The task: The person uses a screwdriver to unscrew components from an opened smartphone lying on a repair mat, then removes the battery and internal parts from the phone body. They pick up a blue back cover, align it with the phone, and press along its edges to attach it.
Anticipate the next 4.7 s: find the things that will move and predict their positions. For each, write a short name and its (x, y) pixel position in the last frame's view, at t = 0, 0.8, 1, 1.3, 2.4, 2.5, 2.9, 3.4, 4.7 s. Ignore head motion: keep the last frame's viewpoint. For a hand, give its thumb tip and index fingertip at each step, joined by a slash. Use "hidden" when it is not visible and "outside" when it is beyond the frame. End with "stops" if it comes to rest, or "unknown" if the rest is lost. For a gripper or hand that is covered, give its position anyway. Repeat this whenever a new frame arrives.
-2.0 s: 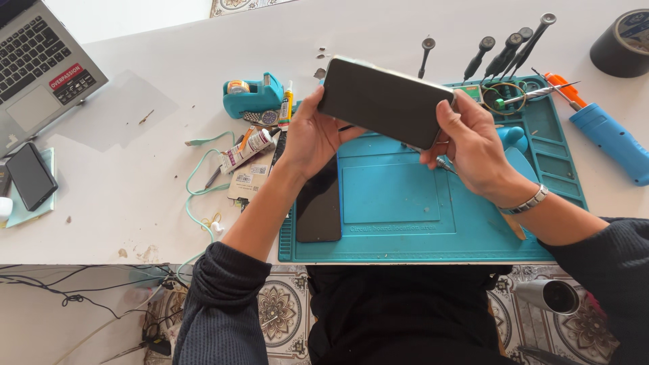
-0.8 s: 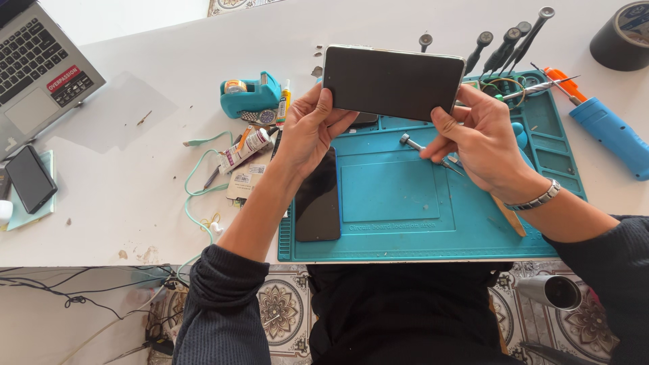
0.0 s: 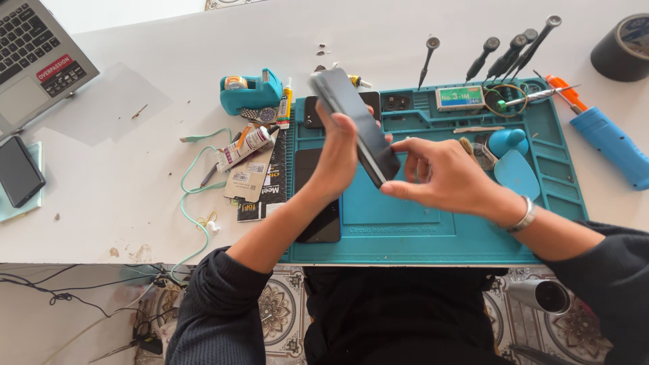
smartphone body with black screen: (360, 127) (389, 130) (379, 134) (381, 138) (401, 137) (404, 145) (389, 177) (392, 181) (395, 187)
light blue phone back cover with dark inner side: hidden hidden hidden hidden (343, 125) (327, 115) (345, 126) (352, 134) (376, 123)
translucent lavender phone case: (350, 130) (373, 139) (365, 141) (367, 145) (340, 124) (324, 113) (342, 125) (346, 135) (362, 118)
left hand: (340, 118)/(343, 96) (377, 127)/(361, 98) (367, 127)/(376, 114) (371, 136)/(379, 112) (330, 104)/(354, 110) (303, 86)/(334, 93) (363, 110)/(355, 83) (341, 108)/(372, 87) (350, 128)/(375, 106)
right hand: (389, 188)/(390, 147) (406, 170)/(407, 111) (396, 175)/(398, 118) (398, 184)/(393, 128) (422, 151)/(403, 132) (424, 150)/(402, 138) (405, 171)/(397, 158) (391, 188)/(396, 153) (392, 175)/(397, 109)

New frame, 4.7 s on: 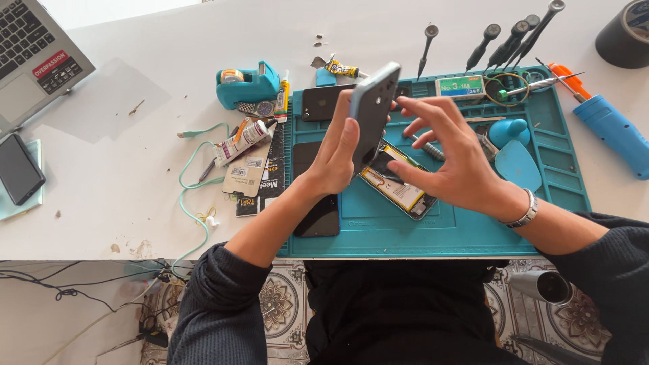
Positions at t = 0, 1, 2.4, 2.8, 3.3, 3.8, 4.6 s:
smartphone body with black screen: (396, 179) (396, 179) (396, 179) (404, 179) (411, 180) (407, 189) (394, 149)
light blue phone back cover with dark inner side: (374, 115) (405, 130) (400, 155) (410, 157) (450, 143) (449, 135) (457, 116)
translucent lavender phone case: (360, 109) (303, 89) (296, 132) stops
left hand: (348, 120)/(373, 98) (278, 58)/(303, 60) (384, 147)/(387, 130) (380, 156)/(374, 129) (374, 202)/(373, 138) (363, 206)/(367, 150) (367, 127)/(373, 93)
right hand: (391, 167)/(395, 100) (429, 129)/(442, 122) (416, 188)/(399, 123) (413, 178)/(413, 147) (461, 109)/(418, 131) (465, 104)/(419, 118) (479, 79)/(422, 103)

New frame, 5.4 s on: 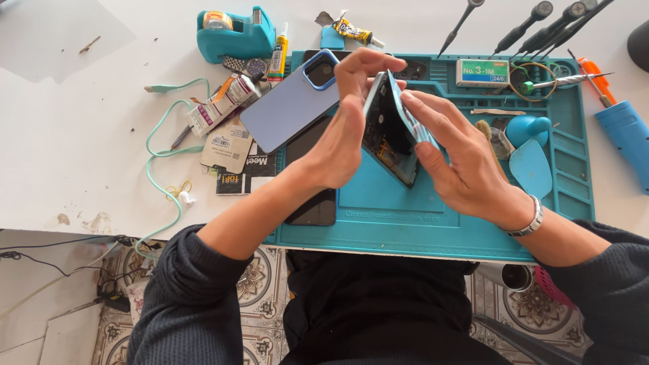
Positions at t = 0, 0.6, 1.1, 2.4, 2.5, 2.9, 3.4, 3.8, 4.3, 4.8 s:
smartphone body with black screen: (386, 132) (395, 125) (394, 142) (386, 134) (386, 134) (392, 125) (377, 123) (374, 108) (396, 103) (401, 105)
light blue phone back cover with dark inner side: (411, 117) (435, 116) (405, 132) (394, 124) (395, 125) (395, 121) (380, 120) (369, 99) (396, 96) (399, 98)
left hand: (356, 110)/(378, 62) (398, 115)/(390, 56) (404, 190)/(371, 69) (390, 170)/(376, 79) (395, 158)/(400, 90) (375, 108)/(369, 58) (394, 126)/(355, 56) (389, 107)/(332, 48) (372, 96)/(380, 88) (378, 104)/(385, 78)
right hand: (416, 145)/(405, 97) (455, 129)/(438, 78) (412, 156)/(403, 104) (391, 166)/(381, 124) (392, 165)/(377, 126) (392, 171)/(424, 73) (378, 175)/(414, 88) (404, 137)/(404, 111) (420, 125)/(417, 93) (412, 125)/(417, 106)

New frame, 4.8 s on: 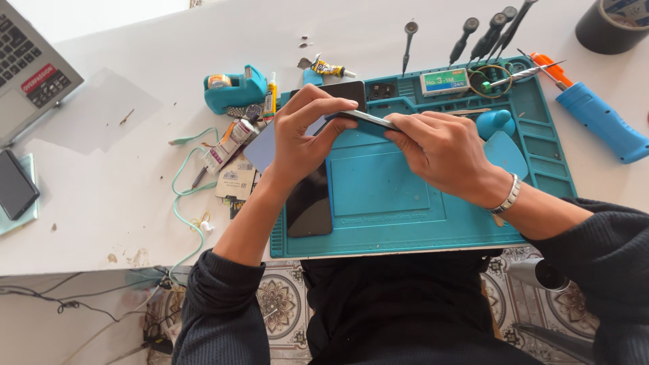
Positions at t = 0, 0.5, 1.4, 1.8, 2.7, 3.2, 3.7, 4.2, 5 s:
smartphone body with black screen: (371, 121) (387, 128) (384, 127) (384, 126) (387, 128) (394, 114) (394, 117) (379, 136) (376, 120)
translucent lavender phone case: (264, 145) (264, 145) (264, 145) (264, 145) (264, 145) (303, 109) (345, 130) (361, 153) (349, 127)
left hand: (354, 123)/(353, 101) (355, 115)/(356, 113) (360, 118)/(351, 116) (360, 117)/(351, 115) (351, 113)/(349, 123) (325, 127)/(291, 79) (326, 95)/(314, 53) (373, 136)/(352, 70) (386, 158)/(391, 142)
right hand: (388, 136)/(389, 119) (406, 113)/(403, 117) (405, 120)/(398, 113) (405, 121)/(398, 113) (404, 118)/(400, 116) (413, 103)/(409, 107) (413, 104)/(405, 109) (398, 123)/(394, 121) (400, 112)/(398, 108)

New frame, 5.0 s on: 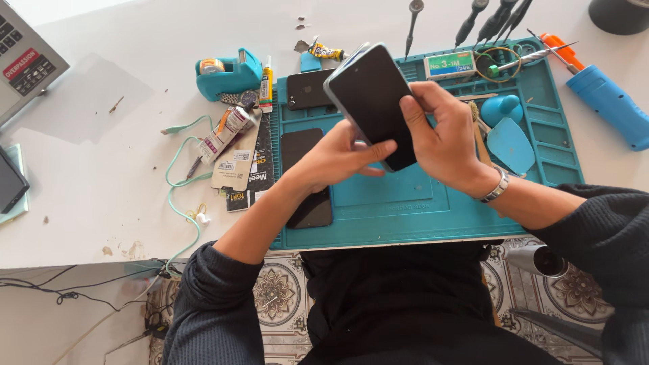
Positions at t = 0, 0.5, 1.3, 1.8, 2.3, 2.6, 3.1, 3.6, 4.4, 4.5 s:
smartphone body with black screen: (377, 106) (373, 103) (374, 103) (375, 110) (384, 111) (387, 112) (390, 116) (356, 81) (354, 107) (355, 107)
translucent lavender phone case: (350, 115) (381, 55) (357, 67) (359, 65) (370, 70) (372, 68) (374, 67) (374, 60) (362, 91) (363, 90)
left hand: (388, 146)/(392, 129) (395, 149)/(395, 116) (343, 106)/(366, 94) (368, 112)/(370, 91) (377, 116)/(383, 94) (380, 117)/(386, 96) (381, 118)/(389, 105) (337, 82)/(350, 64) (311, 75)/(328, 67) (313, 75)/(327, 67)
right hand: (402, 99)/(400, 93) (401, 108)/(402, 93) (399, 107)/(401, 98) (397, 118)/(400, 101) (404, 114)/(414, 102) (409, 116)/(429, 111) (411, 123)/(454, 116) (413, 110)/(408, 97) (412, 126)/(408, 112) (411, 126)/(405, 110)

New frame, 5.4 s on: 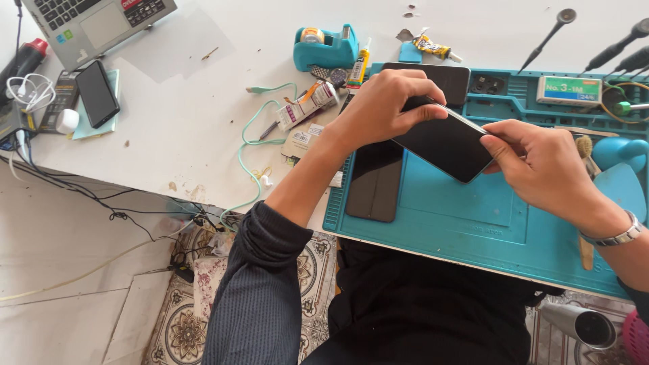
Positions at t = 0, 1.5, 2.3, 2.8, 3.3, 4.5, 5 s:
smartphone body with black screen: (444, 140) (476, 157) (477, 162) (476, 162) (481, 157) (478, 158) (467, 162)
translucent lavender phone case: (461, 120) (487, 143) (490, 148) (490, 144) (493, 141) (493, 143) (470, 162)
left hand: (446, 115)/(439, 105) (476, 148)/(476, 103) (478, 149)/(470, 118) (480, 148)/(470, 119) (479, 145)/(474, 107) (458, 149)/(451, 113) (452, 146)/(451, 115)
right hand: (486, 142)/(481, 133) (473, 174)/(478, 125) (484, 172)/(478, 130) (485, 170)/(484, 127) (491, 165)/(489, 128) outside/(525, 328) unknown

